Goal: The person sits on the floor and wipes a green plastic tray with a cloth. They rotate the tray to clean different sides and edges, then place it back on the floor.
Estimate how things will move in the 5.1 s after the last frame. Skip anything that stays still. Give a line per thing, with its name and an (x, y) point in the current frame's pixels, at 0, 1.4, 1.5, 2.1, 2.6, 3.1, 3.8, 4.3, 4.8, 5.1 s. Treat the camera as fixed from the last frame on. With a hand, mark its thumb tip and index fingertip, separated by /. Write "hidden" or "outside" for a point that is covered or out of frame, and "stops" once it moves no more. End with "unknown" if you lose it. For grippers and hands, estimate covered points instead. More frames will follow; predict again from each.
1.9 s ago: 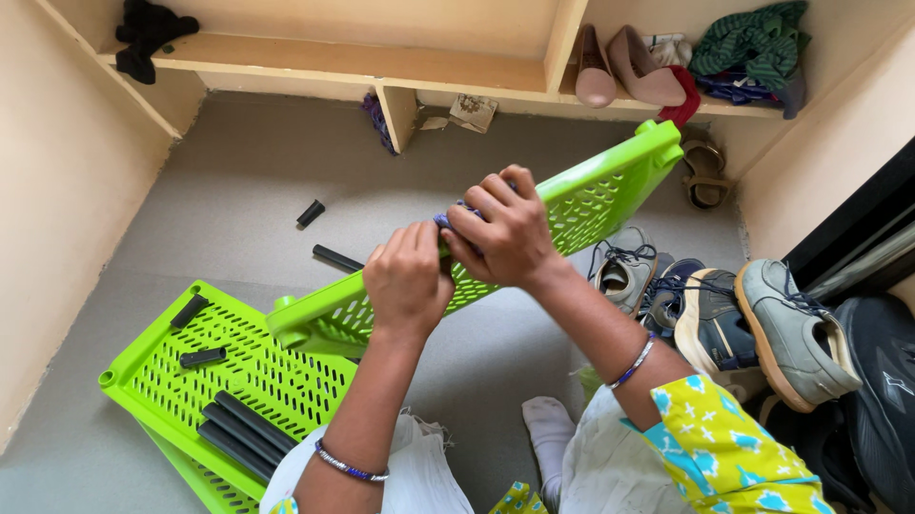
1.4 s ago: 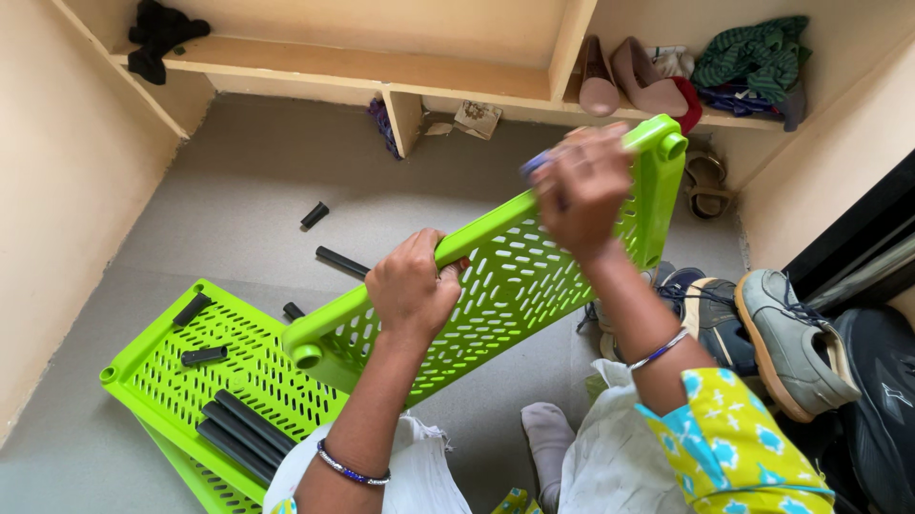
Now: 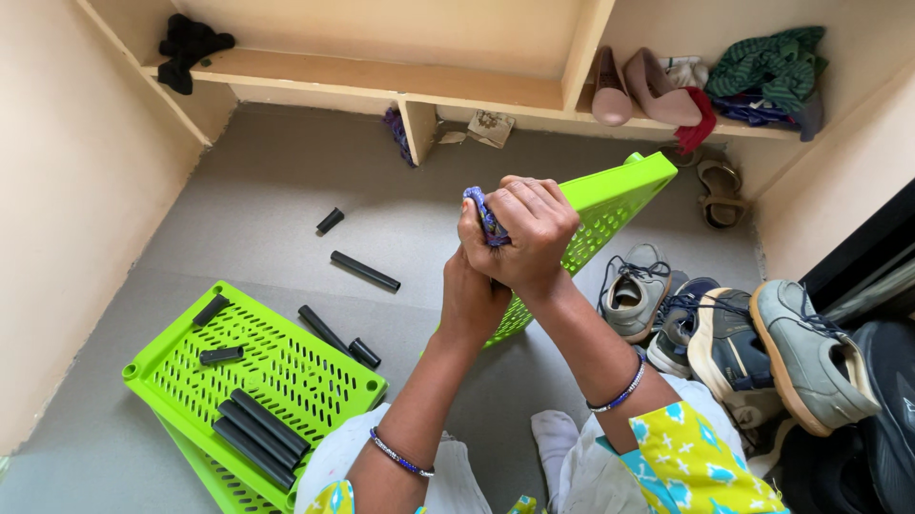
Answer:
green perforated plastic tray: (558, 250) (505, 282) (505, 274) (506, 281) (515, 270) (514, 272) (504, 276) (499, 271) (489, 265) (490, 288)
purple patterned cloth: (486, 217) (494, 203) (495, 202) (488, 217) (582, 154) (568, 156) (543, 157) (577, 209) (486, 218) (491, 234)
left hand: (503, 261)/(502, 225) (465, 234)/(473, 200) (453, 255)/(478, 206) (462, 241)/(477, 200) (458, 255)/(485, 207) (451, 258)/(475, 210) (448, 255)/(470, 208) (409, 267)/(425, 221) (461, 260)/(469, 207) (472, 270)/(471, 232)
right hand: (476, 198)/(494, 203) (485, 209)/(475, 190) (508, 192)/(495, 179) (493, 210)/(489, 190) (590, 147)/(582, 137) (581, 154)/(572, 146) (553, 158)/(544, 146) (589, 160)/(569, 164) (459, 195)/(456, 199) (467, 200)/(461, 212)

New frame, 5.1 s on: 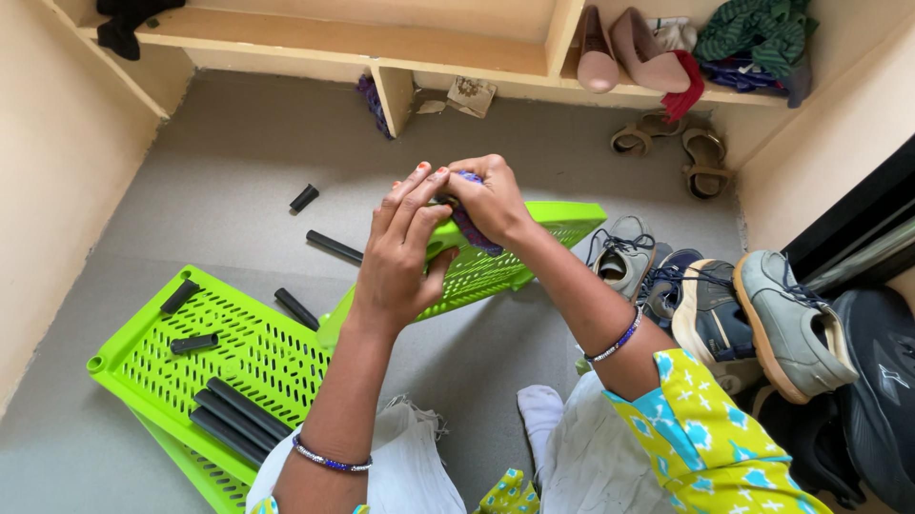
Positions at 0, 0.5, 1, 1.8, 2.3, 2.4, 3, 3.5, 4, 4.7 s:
green perforated plastic tray: (472, 271) (464, 264) (457, 264) (443, 231) (456, 218) (458, 217) (456, 199) (451, 222) (444, 235) (439, 238)
purple patterned cloth: (472, 214) (495, 191) (419, 177) (490, 199) (434, 212) (474, 207) (421, 239) (492, 259) (506, 252) (506, 258)
left hand: (452, 253)/(449, 213) (435, 237)/(420, 204) (412, 215)/(395, 179) (391, 189)/(381, 170) (389, 176)/(385, 163) (395, 174)/(393, 161) (385, 171)/(381, 163) (382, 174)/(377, 168) (368, 179)/(363, 171) (374, 169)/(370, 166)
right hand: (445, 178)/(439, 191) (499, 171)/(497, 166) (433, 177)/(428, 171) (492, 200)/(504, 183) (441, 229)/(442, 196) (477, 219)/(484, 197) (422, 268)/(427, 231) (493, 262)/(506, 254) (502, 249)/(506, 258) (504, 257)/(513, 251)

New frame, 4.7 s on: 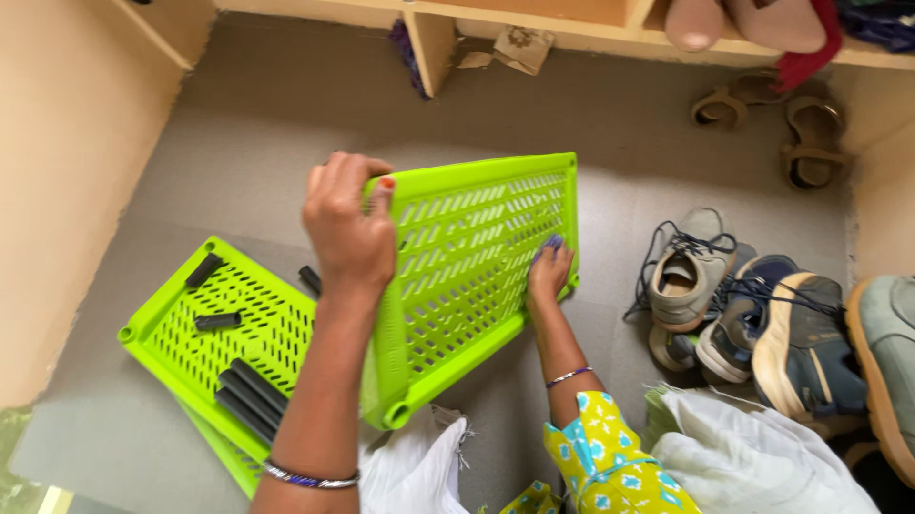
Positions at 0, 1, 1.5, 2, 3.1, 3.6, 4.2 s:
green perforated plastic tray: (469, 271) (474, 278) (468, 318) (487, 364) (509, 353) (508, 319) (497, 284)
purple patterned cloth: (549, 248) (386, 339) (415, 273) (443, 309) (510, 200) (592, 202) (489, 215)
left hand: (387, 178)/(383, 176) (396, 176)/(407, 159) (327, 174)/(420, 159) (419, 216)/(430, 194) (447, 247)/(433, 250) (417, 250)/(424, 241) (503, 289)/(485, 262)
right hand: (548, 248)/(559, 239) (384, 363)/(380, 319) (415, 294)/(428, 244) (437, 287)/(423, 235) (525, 208)/(513, 197) (582, 195)/(577, 192) (474, 214)/(498, 214)

